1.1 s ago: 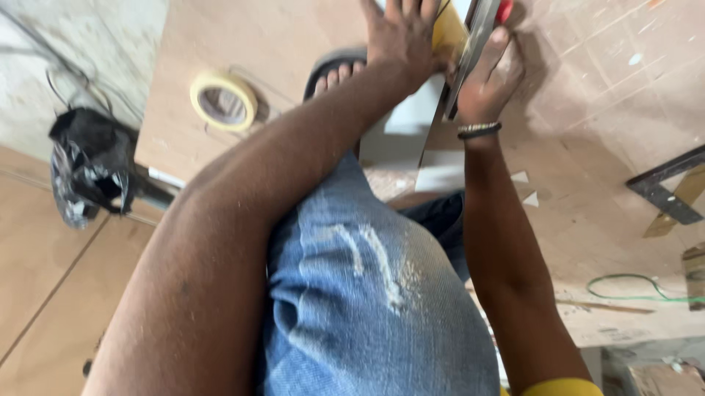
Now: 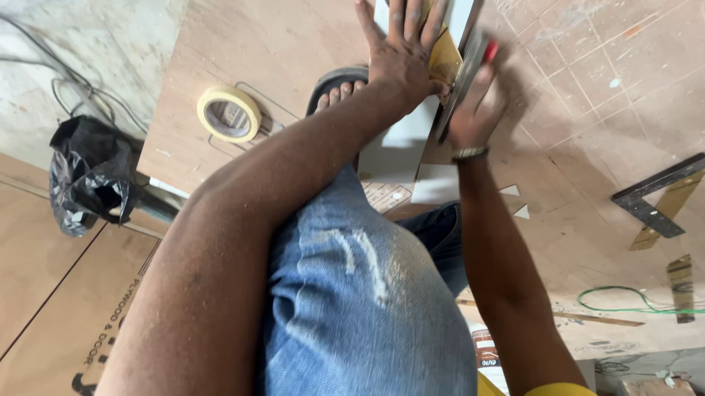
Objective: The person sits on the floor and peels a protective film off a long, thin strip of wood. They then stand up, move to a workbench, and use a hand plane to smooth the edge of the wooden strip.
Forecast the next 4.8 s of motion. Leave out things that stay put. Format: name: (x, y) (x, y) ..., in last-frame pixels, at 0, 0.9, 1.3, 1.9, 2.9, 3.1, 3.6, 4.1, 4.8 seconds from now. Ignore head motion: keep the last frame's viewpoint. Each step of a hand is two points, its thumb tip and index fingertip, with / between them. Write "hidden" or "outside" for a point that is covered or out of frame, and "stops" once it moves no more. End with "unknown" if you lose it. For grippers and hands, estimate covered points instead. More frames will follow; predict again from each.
metal hand plane with red knob: (464, 84) (457, 85) (469, 71) (494, 3) (470, 118) (462, 119) (449, 114) (448, 111) (466, 62)
left hand: (446, 89)/outside (445, 80)/(427, 12) (449, 86)/outside (452, 88)/outside (439, 89)/(427, 8) (436, 91)/(428, 13) (433, 91)/(429, 16) (439, 93)/(431, 8) (443, 91)/(437, 1)
right hand: (483, 77)/(470, 72) (474, 77)/(463, 74) (491, 66)/(482, 64) outside (504, 110)/(480, 102) (492, 109)/(472, 117) (471, 105)/(454, 106) (469, 101)/(451, 92) (492, 46)/(480, 59)

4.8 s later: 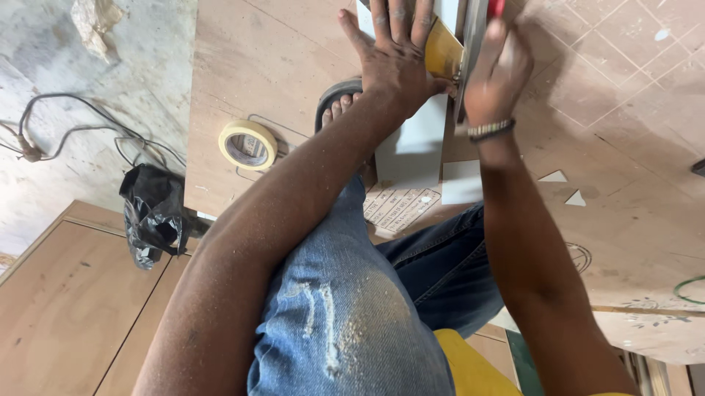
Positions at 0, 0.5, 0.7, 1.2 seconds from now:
metal hand plane with red knob: (471, 49) (456, 116) (472, 42) (494, 79)
left hand: (451, 85)/outside (452, 83)/(429, 1) (450, 90)/(423, 5) (448, 89)/outside
right hand: (496, 28)/(487, 43) (477, 102)/(464, 87) (505, 17)/(503, 17) (525, 68)/(521, 71)

